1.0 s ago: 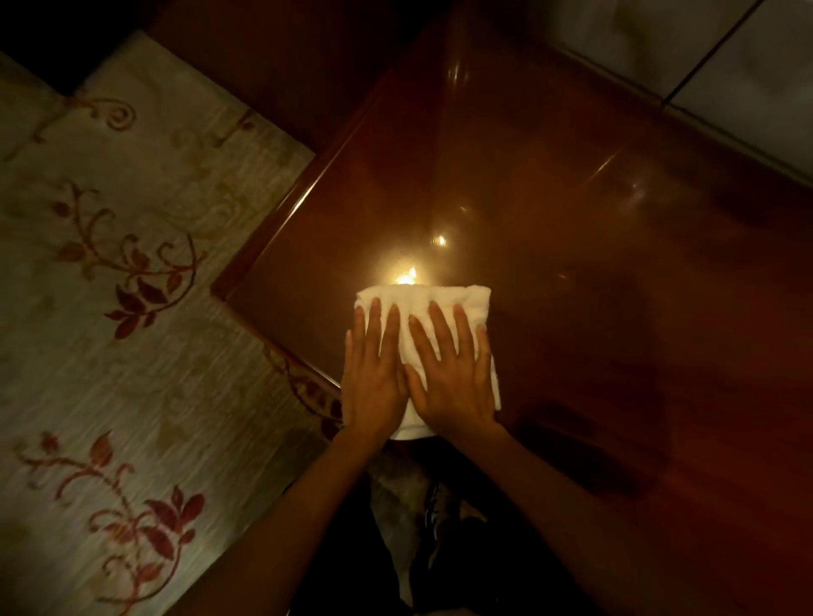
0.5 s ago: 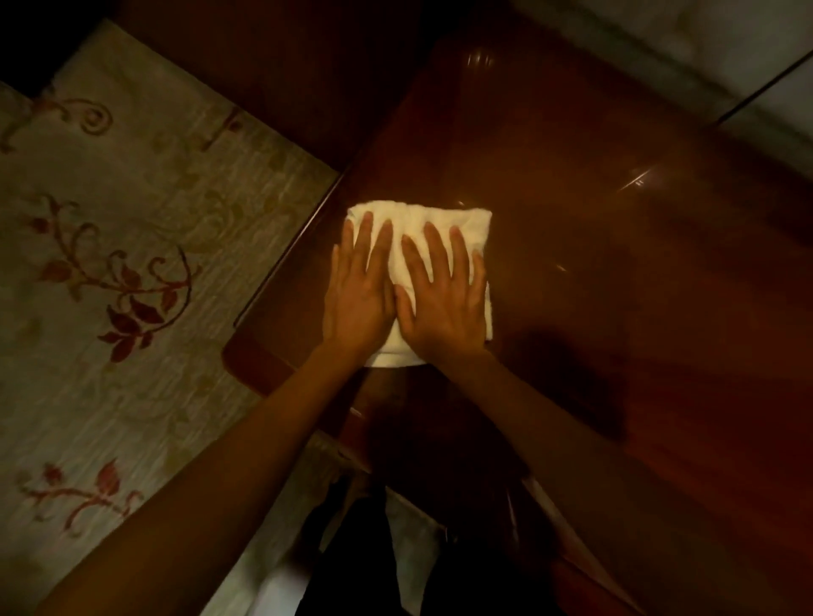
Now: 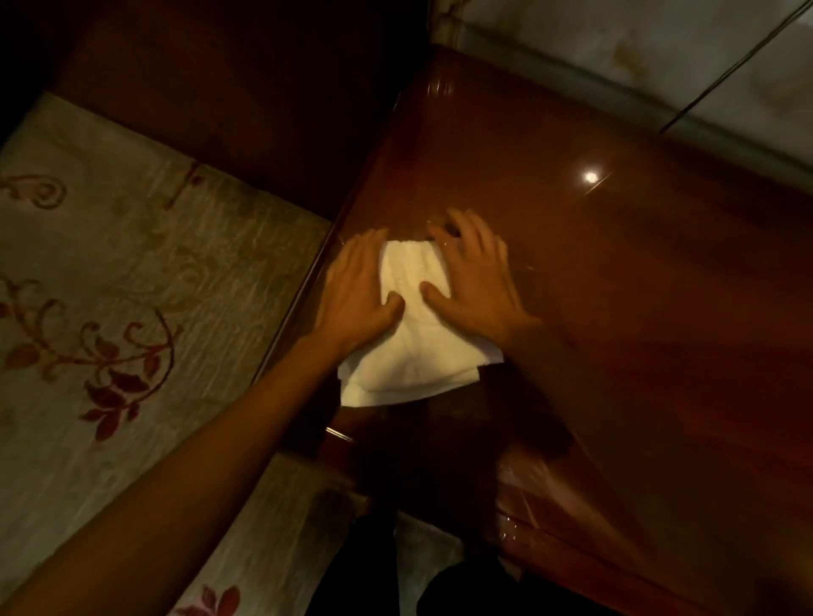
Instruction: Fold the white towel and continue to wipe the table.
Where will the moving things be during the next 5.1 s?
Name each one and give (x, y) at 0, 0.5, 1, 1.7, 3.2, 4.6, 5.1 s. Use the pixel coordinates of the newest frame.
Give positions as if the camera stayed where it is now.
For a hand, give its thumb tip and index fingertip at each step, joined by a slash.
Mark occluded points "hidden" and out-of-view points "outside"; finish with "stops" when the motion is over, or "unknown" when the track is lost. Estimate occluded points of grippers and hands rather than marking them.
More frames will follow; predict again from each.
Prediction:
white towel: (417, 324) (411, 346) (422, 292) (422, 330) (674, 582) (336, 413) (529, 528)
left hand: (403, 293)/(382, 232) (407, 283)/(389, 254) (385, 337)/(399, 306) (410, 283)/(412, 246) (640, 532)/(629, 476) (308, 372)/(301, 337) (500, 468)/(483, 417)
right hand: (420, 281)/(432, 226) (422, 276)/(430, 248) (461, 339)/(455, 306) (418, 291)/(430, 254) (635, 527)/(656, 492) (308, 391)/(323, 344) (494, 481)/(502, 431)

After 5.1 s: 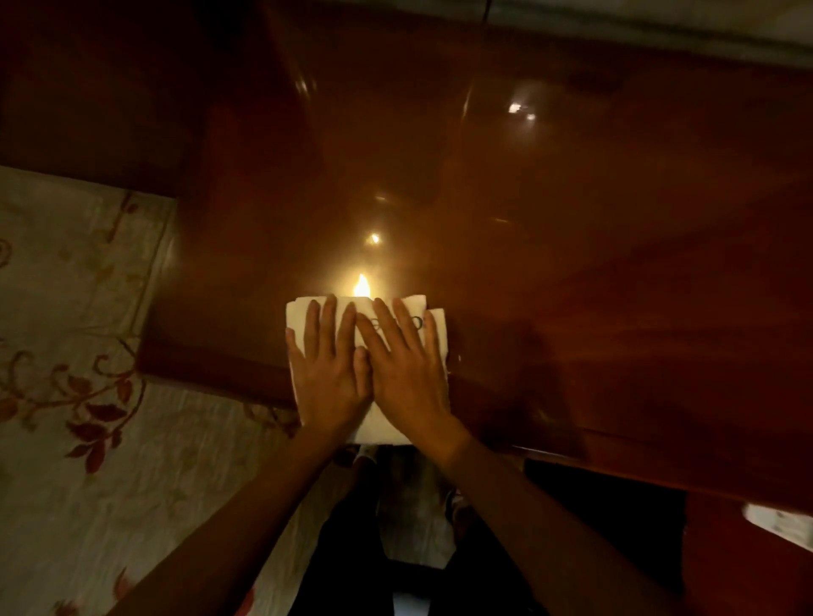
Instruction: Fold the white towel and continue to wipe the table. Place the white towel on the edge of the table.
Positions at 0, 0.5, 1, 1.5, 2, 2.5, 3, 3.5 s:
white towel: (367, 370) (573, 414) (657, 438) (632, 444) (421, 364) (222, 303) (189, 283) (195, 286)
left hand: (360, 340)/(347, 306) (548, 378)/(522, 336) (625, 403)/(603, 361) (603, 390)/(561, 344) (404, 324)/(381, 289) (241, 267)/(216, 218) (204, 253)/(177, 202) (338, 182)/(338, 185)
right hand: (364, 357)/(368, 315) (543, 385)/(542, 352) (628, 405)/(631, 371) (607, 402)/(655, 381) (427, 338)/(449, 310) (279, 282)/(295, 267) (262, 268)/(281, 225) (409, 229)/(418, 200)

